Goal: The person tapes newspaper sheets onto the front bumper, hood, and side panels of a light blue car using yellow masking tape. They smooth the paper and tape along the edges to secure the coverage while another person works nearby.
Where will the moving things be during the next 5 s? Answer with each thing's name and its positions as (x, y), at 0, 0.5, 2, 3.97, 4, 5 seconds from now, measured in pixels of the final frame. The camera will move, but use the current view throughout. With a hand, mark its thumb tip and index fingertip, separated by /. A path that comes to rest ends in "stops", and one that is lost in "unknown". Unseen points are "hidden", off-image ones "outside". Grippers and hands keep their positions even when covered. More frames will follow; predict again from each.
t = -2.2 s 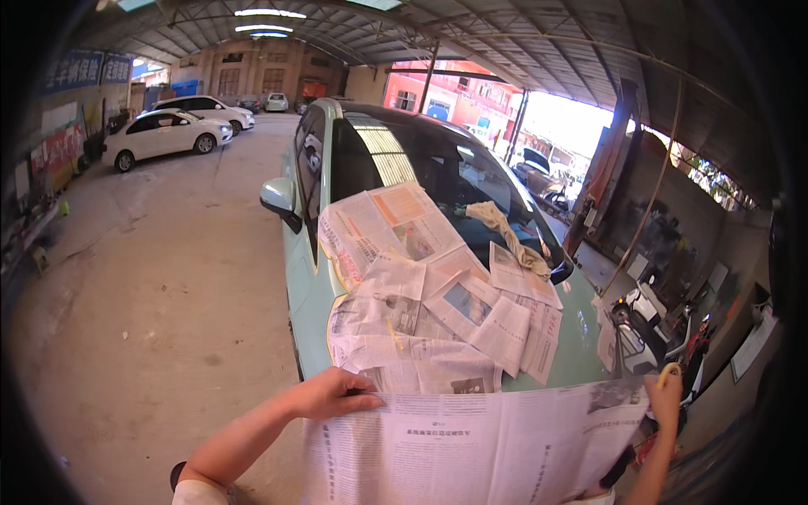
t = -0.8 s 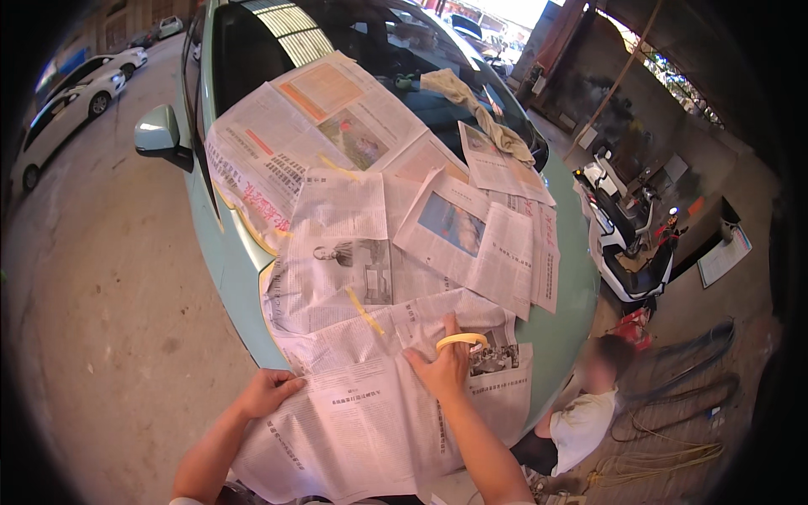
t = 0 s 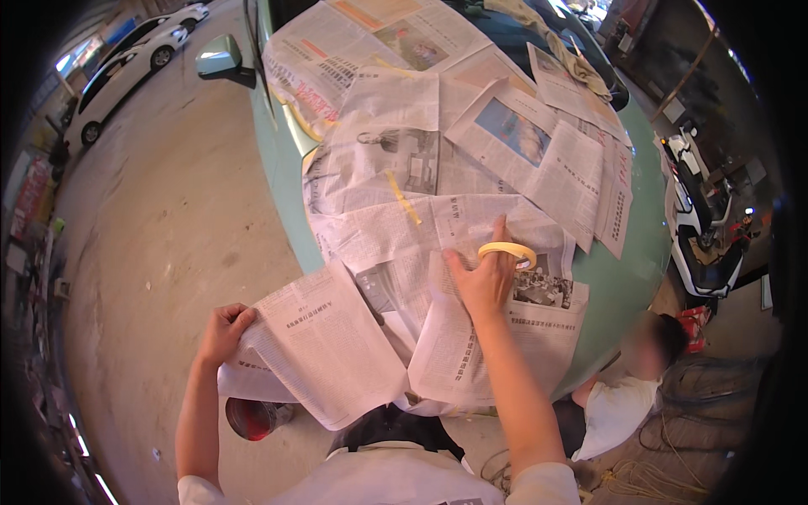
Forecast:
yellow masking tape roll: (508, 254) (502, 254) (523, 265) (263, 118) (259, 107) (312, 18)
newspaper sheet with black-and-white photo: (499, 338) (498, 333) (501, 343) (185, 87) (189, 76) (259, 8)
half sheet of newspaper with text: (318, 347) (239, 353) (525, 116) stops
left hand: (253, 312)/(255, 322) (163, 300)/(176, 307) (440, 302)/(437, 304) (175, 48)/(175, 47) (180, 40)/(180, 39) outside
right hand: (448, 252)/(506, 217) (449, 255)/(497, 219) (475, 265)/(518, 232) (237, 135)/(252, 104) (237, 125)/(255, 84) (295, 33)/(321, 4)

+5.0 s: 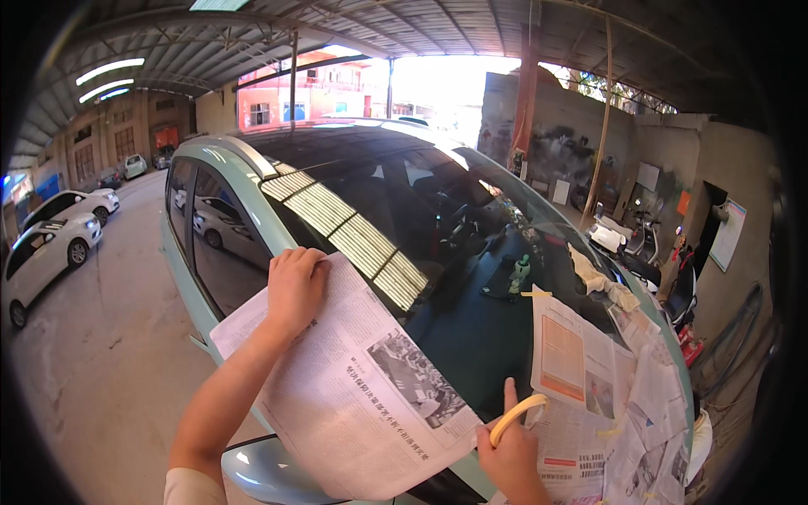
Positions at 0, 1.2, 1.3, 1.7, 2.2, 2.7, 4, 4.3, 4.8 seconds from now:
yellow masking tape roll: (518, 417) (474, 450) (476, 453) (444, 466) (368, 416) (366, 414) (369, 397) (366, 399) (365, 386)
newspaper sheet with black-and-white photo: (347, 379) (312, 380) (313, 379) (312, 380) (316, 387) (314, 383) (311, 369) (304, 362) (300, 361)
left hand: (324, 266)/(323, 260) (333, 331)/(315, 297) (336, 335)/(323, 308) (359, 359)/(347, 337) (351, 378)/(361, 367) (338, 390)/(350, 385) (351, 363)/(349, 355) (335, 338)/(330, 334) (314, 309)/(310, 304)
right hand: (480, 438)/(513, 386) (438, 445)/(482, 413) (441, 446)/(486, 417) (389, 450)/(437, 423) (320, 429)/(346, 430) (324, 431)/(344, 431) (356, 414)/(375, 419) (364, 410)/(378, 411) (372, 404)/(381, 400)

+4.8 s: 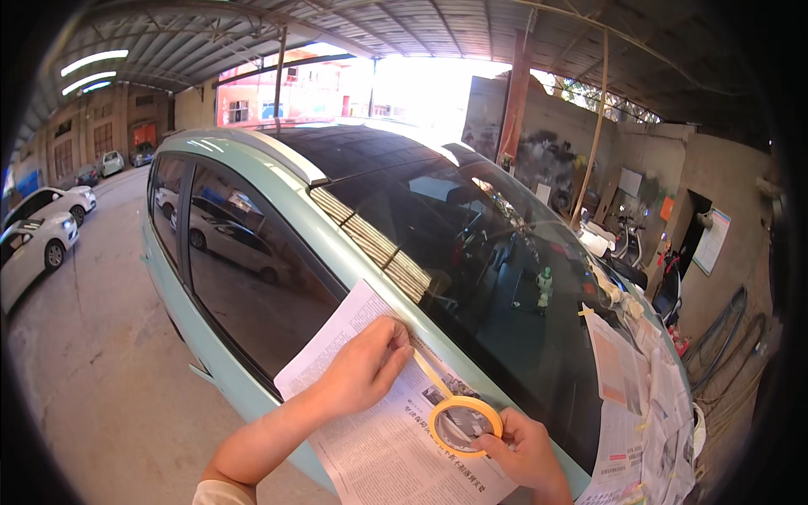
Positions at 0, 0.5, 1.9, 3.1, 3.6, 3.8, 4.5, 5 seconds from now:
yellow masking tape roll: (465, 425) (478, 426) (489, 413) (503, 452) (500, 451) (500, 451) (505, 451) (559, 490)
newspaper sheet with black-and-white photo: (391, 414) (395, 412) (386, 401) (407, 428) (411, 426) (413, 425) (397, 417) (422, 427)
left hand: (408, 352)/(401, 348) (372, 289)/(362, 295) (359, 266)/(339, 271) (392, 341)/(369, 279) (386, 341)/(366, 278) (393, 343)/(379, 287) (472, 438)/(484, 397) (459, 436)/(474, 390)
right hand: (478, 442)/(484, 436) (491, 431)/(495, 430) (515, 406)/(508, 412) (505, 431)/(494, 413) (506, 428)/(492, 413) (507, 429)/(493, 413) (510, 437)/(507, 415) (561, 488)/(558, 467)

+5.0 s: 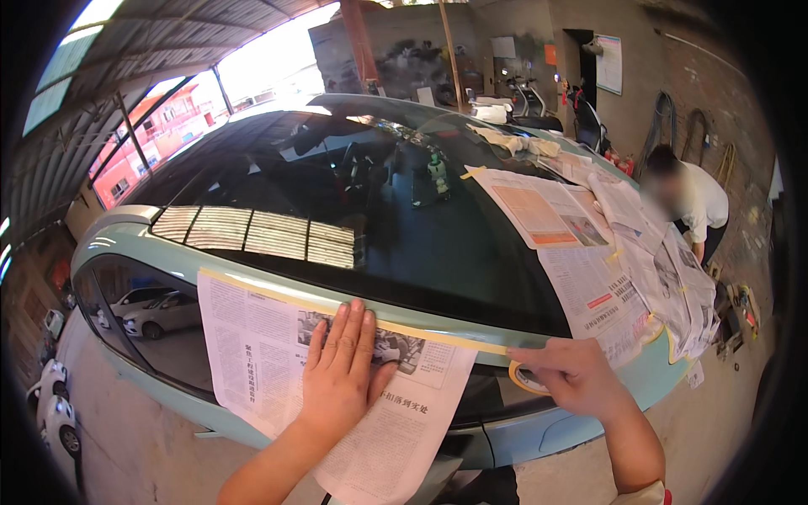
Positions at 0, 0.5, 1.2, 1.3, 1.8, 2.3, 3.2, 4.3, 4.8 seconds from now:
yellow masking tape roll: (534, 376) (522, 363) (513, 360) (513, 361) (516, 463) (527, 437) hidden (599, 461) (644, 469)
newspaper sheet with black-and-white photo: (338, 376) (339, 386) (332, 382) (333, 382) (335, 381) (337, 370) (332, 369) (335, 411) (354, 463)
left hand: (388, 366)/(365, 314) (384, 364)/(358, 315) (453, 389)/(469, 347) (455, 387)/(472, 346) (450, 373)/(472, 339) (204, 301)/(197, 286) (217, 261)/(220, 271) (184, 311)/(179, 314) (137, 503)/(119, 494)
right hand: (538, 372)/(514, 352) (527, 382)/(500, 353) (515, 381)/(501, 350) (515, 383)/(501, 352) (514, 453)/(507, 436) (542, 443)/(531, 438) (551, 438)/(544, 433) (612, 461)/(594, 424) (649, 474)/(637, 454)

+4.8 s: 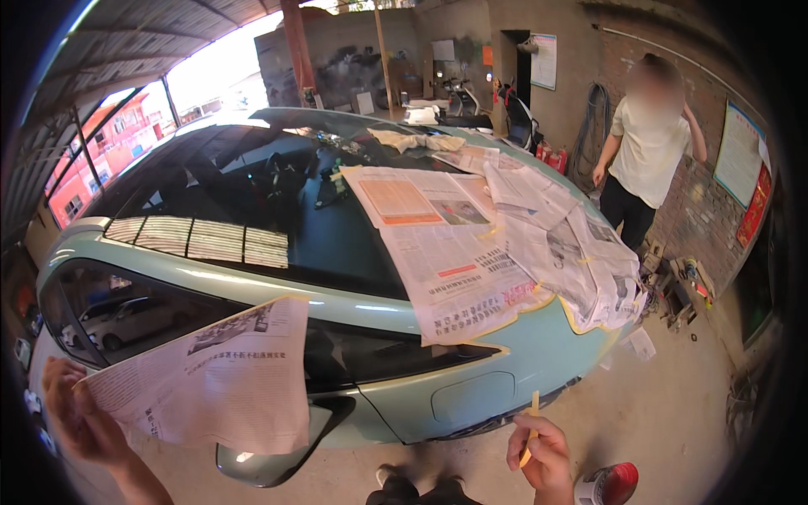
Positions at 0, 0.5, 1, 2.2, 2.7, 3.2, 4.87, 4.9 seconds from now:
yellow masking tape roll: (529, 438) (573, 412) (476, 367) (525, 354) (516, 386) (559, 348) (541, 352) (541, 351)
newspaper sheet with black-and-white photo: (215, 379) (310, 435) (396, 476) (458, 292) (458, 334) (471, 246) (422, 312) (421, 312)
right hand: (536, 443)/(518, 421) (547, 441)/(546, 405) (435, 446)/(442, 433) (535, 308)/(530, 314) (539, 335)/(531, 334) (575, 301)/(570, 303) (519, 341)/(525, 342) (520, 340)/(527, 340)

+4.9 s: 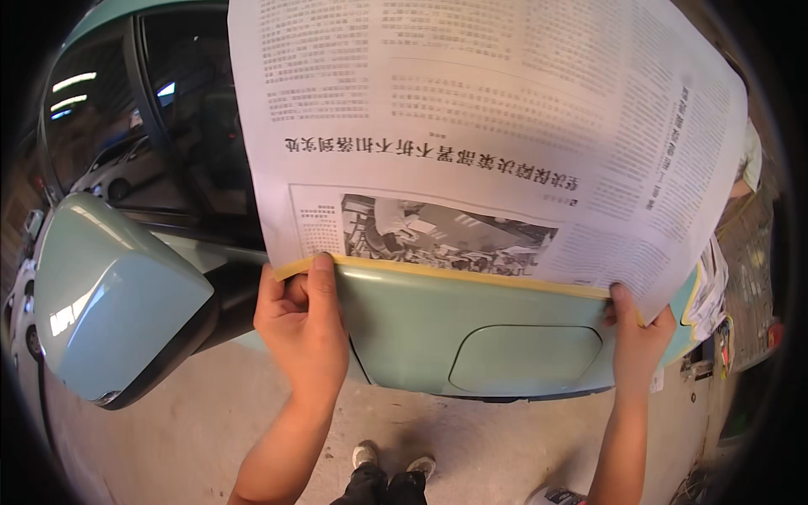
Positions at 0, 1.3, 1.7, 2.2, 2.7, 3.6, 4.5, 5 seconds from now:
yellow masking tape roll: (639, 318) hidden hidden (644, 311) (643, 310) (640, 314) (565, 427) (521, 474)
newspaper sheet with black-and-white photo: (477, 145) (481, 146) (492, 148) (514, 136) (512, 136) (527, 135) (503, 105) (476, 117)
left hand: (318, 255)/(317, 264) (349, 295)/(332, 300) (392, 325)/(345, 263) (374, 321)/(330, 257) (405, 333)/(375, 262) (514, 345)/(532, 288) (542, 334)/(577, 289) (445, 330)/(478, 284)
right hand: (616, 284)/(622, 290) (622, 281)/(626, 286) (605, 293)/(611, 294) (603, 295)/(610, 305) (600, 294)/(613, 306) (600, 291)/(610, 302) (542, 415)/(546, 414) (508, 465)/(508, 457)

